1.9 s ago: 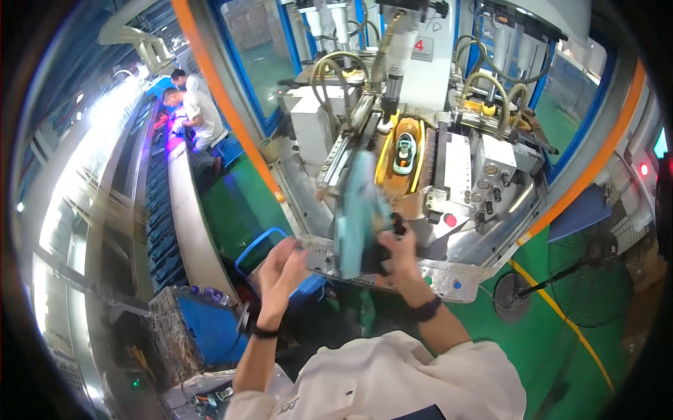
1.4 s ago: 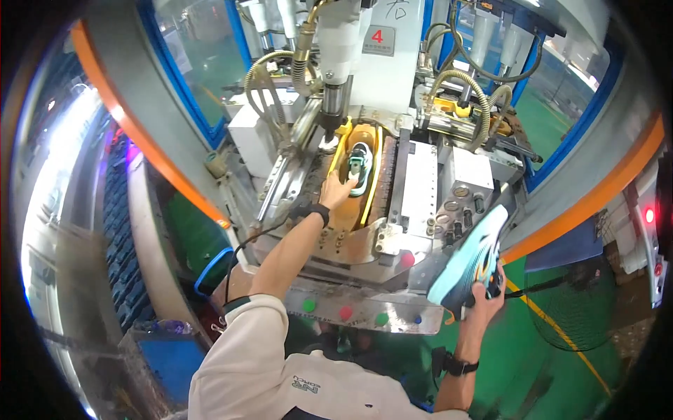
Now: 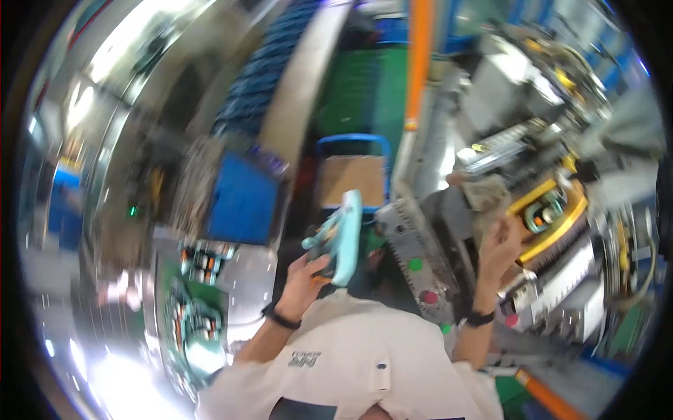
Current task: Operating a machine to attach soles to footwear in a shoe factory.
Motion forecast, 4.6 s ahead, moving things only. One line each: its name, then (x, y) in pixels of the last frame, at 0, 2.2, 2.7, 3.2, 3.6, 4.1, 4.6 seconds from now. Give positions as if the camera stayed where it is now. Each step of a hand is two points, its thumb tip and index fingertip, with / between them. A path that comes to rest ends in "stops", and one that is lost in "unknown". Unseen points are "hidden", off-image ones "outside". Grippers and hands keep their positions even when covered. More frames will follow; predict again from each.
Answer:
teal and black sneaker: (336, 239) hidden hidden hidden hidden (173, 284) (173, 284)
teal and black sneaker: hidden (101, 124) (99, 139) (98, 155) (83, 178) (177, 188) (176, 191)
left hand: (326, 257)/(330, 247) (76, 184)/(71, 183) (122, 119)/(111, 114) (94, 168)/(87, 168) (65, 204)/(60, 203) (168, 195)/(162, 193) (177, 194)/(168, 190)
right hand: (493, 223)/(499, 214) (215, 139)/(222, 139) (207, 150)/(215, 147) (205, 150)/(212, 147) (194, 157)/(194, 130) (195, 189)/(188, 159) (185, 196)/(175, 173)

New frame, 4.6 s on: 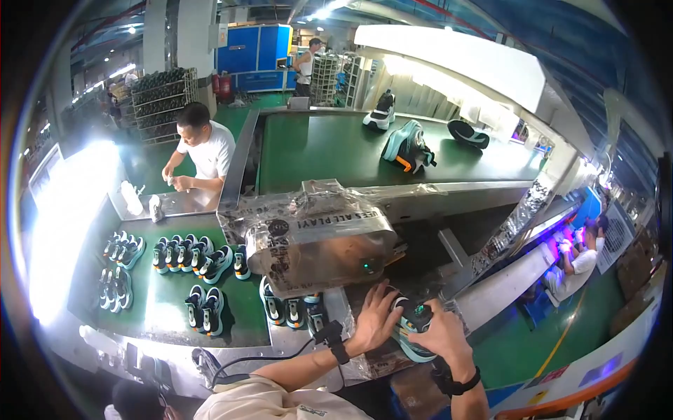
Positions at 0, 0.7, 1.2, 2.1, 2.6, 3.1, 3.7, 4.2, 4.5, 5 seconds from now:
teal and black sneaker: (414, 323) (415, 314) outside hidden hidden hidden hidden hidden hidden hidden
teal and black sneaker: hidden hidden hidden hidden hidden outside outside (243, 314) (243, 300) (250, 290)
teal and black sneaker: (408, 147) (408, 147) (408, 147) (408, 147) (408, 147) (408, 147) (408, 147) (408, 147) (408, 147) (451, 138)
left hand: (399, 311)/(396, 291) (407, 319)/(390, 285) outside unknown
right hand: (412, 335)/(426, 305) (421, 332)/(443, 307) outside unknown

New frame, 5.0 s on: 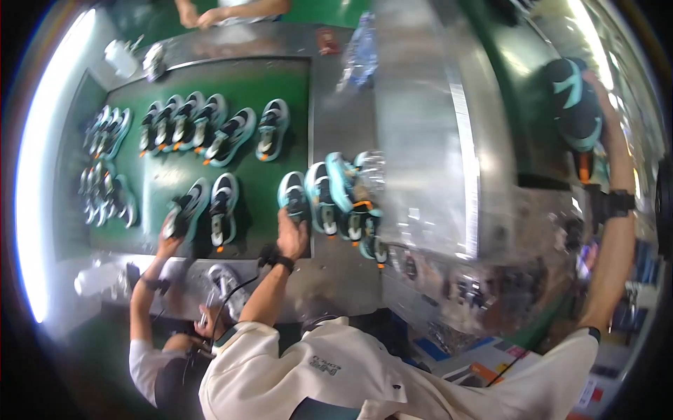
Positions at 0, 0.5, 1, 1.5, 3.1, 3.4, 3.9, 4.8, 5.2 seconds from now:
teal and black sneaker: (293, 199) (274, 210) stops
teal and black sneaker: (573, 105) (641, 307) (505, 405) outside outside outside outside hidden hidden
teal and black sneaker: hidden hidden hidden outside outside (429, 419) (369, 374) (248, 209) (245, 207)
left hand: (296, 227)/(278, 211) (369, 308)/(373, 290) (466, 408)/(477, 395) outside (427, 409)/(429, 399) (405, 405)/(403, 398) (337, 356)/(337, 352) (255, 224)/(235, 212) (262, 226)/(241, 217)

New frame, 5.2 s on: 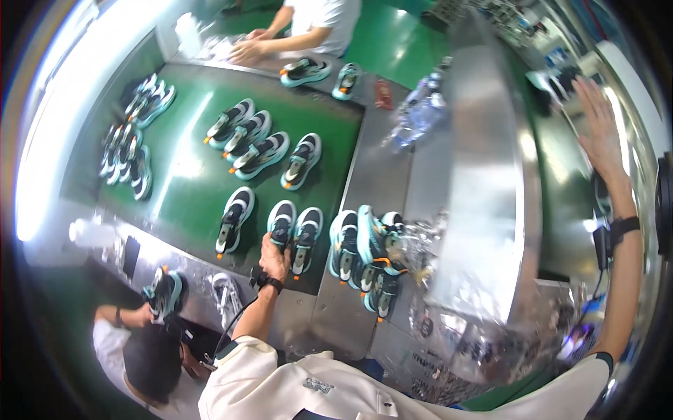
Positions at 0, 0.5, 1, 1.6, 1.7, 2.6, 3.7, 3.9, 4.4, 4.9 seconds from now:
teal and black sneaker: (280, 228) (279, 229) (275, 226) hidden hidden hidden hidden hidden (264, 222) (264, 222)
teal and black sneaker: (557, 86) (562, 102) (605, 219) outside outside outside outside outside outside hidden
teal and black sneaker: hidden hidden hidden hidden hidden outside outside outside outside (312, 289)
left hand: (286, 250)/(269, 234) (286, 250)/(270, 234) (280, 246)/(265, 227) outside outside outside outside outside outside (305, 286)/(300, 278)
right hand: (589, 132)/(575, 84) (578, 121)/(570, 90) (599, 228)/(612, 210) outside outside outside outside outside outside outside

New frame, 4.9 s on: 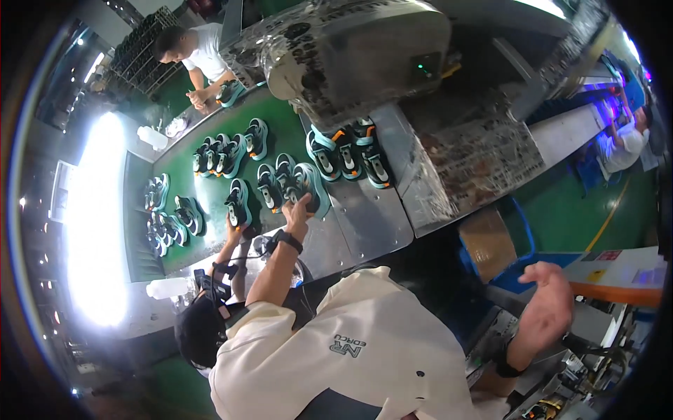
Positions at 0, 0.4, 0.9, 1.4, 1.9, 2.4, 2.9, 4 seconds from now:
teal and black sneaker: (308, 190) (304, 166) (276, 123) (269, 128) stops
teal and black sneaker: outside outside outside outside outside outside (583, 166) outside
left hand: (308, 195)/(306, 195) (299, 168)/(296, 170) (290, 122)/(281, 117) (259, 65)/(255, 36) (264, 61)/(265, 39) (272, 56)/(263, 33) (467, 270)/(505, 145) (524, 414)/(540, 398)
right hand: (563, 315)/(548, 281) (229, 127)/(238, 124) outside outside outside outside unknown

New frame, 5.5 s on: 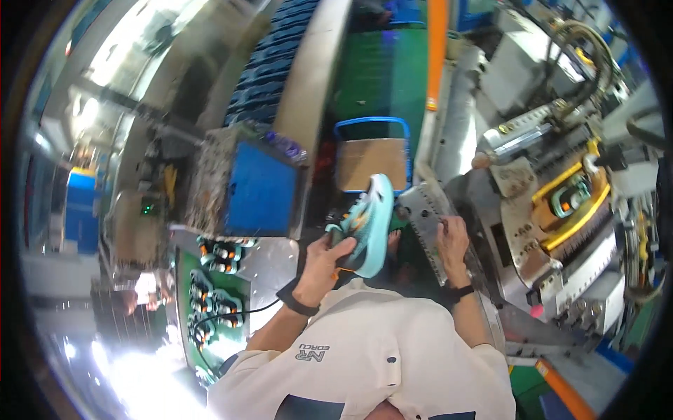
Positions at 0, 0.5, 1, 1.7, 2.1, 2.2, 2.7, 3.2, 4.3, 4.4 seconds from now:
teal and black sneaker: (365, 228) (286, 278) (212, 282) (204, 274) (193, 275) (193, 275) hidden hidden hidden hidden
teal and black sneaker: hidden hidden (132, 87) (132, 87) (132, 87) (132, 87) (132, 87) hidden (191, 169) (211, 160)
left hand: (351, 242)/(353, 232) (284, 284)/(287, 281) (213, 284)/(216, 284) (209, 272)/(207, 280) (185, 282)/(187, 287) (170, 287)/(171, 289) (89, 261)/(90, 261) (118, 138)/(108, 137) (144, 181)/(145, 177) (177, 177)/(171, 175)
right hand: (445, 226)/(447, 218) (444, 206)/(445, 199) (259, 109)/(263, 102) (271, 95)/(287, 96) (258, 107)/(272, 109) (255, 110)/(269, 112) (236, 134)/(238, 123) (225, 143)/(225, 132) (201, 164)/(199, 124) (213, 159)/(213, 126)

